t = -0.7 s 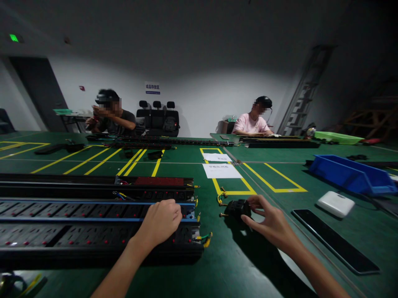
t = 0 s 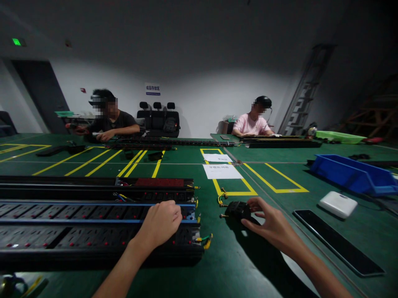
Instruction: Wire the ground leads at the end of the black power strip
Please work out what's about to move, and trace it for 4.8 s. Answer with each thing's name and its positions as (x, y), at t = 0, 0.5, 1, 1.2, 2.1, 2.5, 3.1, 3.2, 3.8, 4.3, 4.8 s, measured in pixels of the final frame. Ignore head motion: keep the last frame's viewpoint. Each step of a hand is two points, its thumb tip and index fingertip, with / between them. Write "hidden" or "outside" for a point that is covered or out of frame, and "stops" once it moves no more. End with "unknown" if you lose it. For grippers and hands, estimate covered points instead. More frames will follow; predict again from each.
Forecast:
black plastic end cap: (243, 211) (247, 209) (252, 209) (241, 208) (260, 222) (238, 206) (241, 212) stops
right hand: (245, 220)/(245, 206) (248, 217)/(248, 205) (250, 214)/(247, 200) (242, 214)/(238, 200) (255, 230)/(247, 214) (235, 212)/(233, 199) (238, 220)/(230, 200) (237, 220)/(230, 199) (239, 216)/(236, 200) stops

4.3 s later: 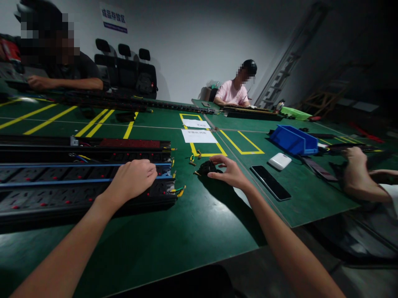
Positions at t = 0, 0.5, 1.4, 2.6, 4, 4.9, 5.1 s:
right hand: (209, 174)/(209, 161) (209, 173)/(209, 161) (211, 173)/(210, 159) (207, 173)/(205, 161) (213, 174)/(215, 165) (219, 174)/(221, 165) (219, 174)/(221, 166)

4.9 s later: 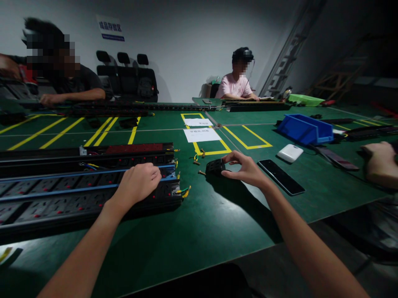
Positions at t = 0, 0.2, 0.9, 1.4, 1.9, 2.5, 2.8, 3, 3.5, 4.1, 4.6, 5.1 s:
right hand: (224, 172)/(226, 163) (224, 172)/(226, 163) (229, 173)/(226, 158) (231, 174)/(225, 160) (229, 176)/(224, 162) (228, 176)/(224, 162) (229, 177)/(223, 162) (231, 178)/(225, 161) (235, 166)/(231, 165) (213, 166)/(210, 155) (212, 165)/(208, 157) (210, 164)/(207, 169)

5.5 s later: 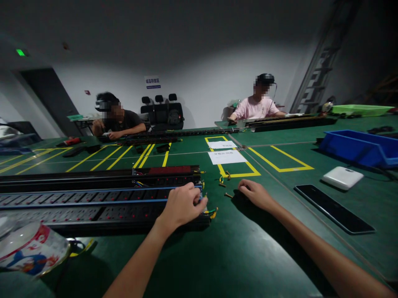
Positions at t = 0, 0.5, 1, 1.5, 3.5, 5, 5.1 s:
small brass screw: (228, 195) (228, 195) (228, 195) (228, 195) (228, 195) (218, 203) (216, 201)
left hand: (205, 199)/(196, 204) (218, 214)/(214, 213) (217, 213)/(214, 214) (218, 214)/(214, 214) (217, 212)/(214, 214) (216, 209)/(216, 205) (215, 207)/(215, 204)
right hand: (241, 187)/(240, 192) (239, 188)/(240, 192) (241, 188)/(241, 192) (242, 184)/(242, 191) (262, 180)/(255, 180) (222, 201)/(218, 202) (221, 202)/(217, 204)

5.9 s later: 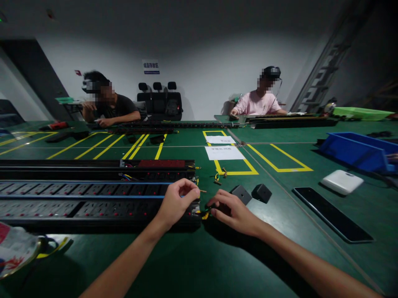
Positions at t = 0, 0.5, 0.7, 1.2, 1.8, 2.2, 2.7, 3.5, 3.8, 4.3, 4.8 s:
small brass screw: (203, 191) (194, 184) (194, 184) (196, 186) (211, 207) (218, 194) hidden hidden hidden hidden hidden
left hand: (201, 190)/(198, 192) (194, 183)/(190, 186) (194, 183)/(190, 187) (194, 184)/(189, 190) (208, 206)/(206, 207) (205, 197)/(201, 193) (190, 183)/(186, 181) (190, 183)/(186, 183) (187, 182)/(183, 182) (186, 179)/(181, 182) (185, 178)/(181, 182)
right hand: (213, 210)/(209, 208) (212, 213)/(209, 215) (214, 215)/(210, 213) (216, 221)/(212, 216) (214, 211)/(214, 212) (221, 198)/(224, 204) (212, 211)/(211, 213) (211, 210)/(209, 211) (211, 210)/(209, 212) (211, 208)/(208, 210) (211, 206)/(208, 211)

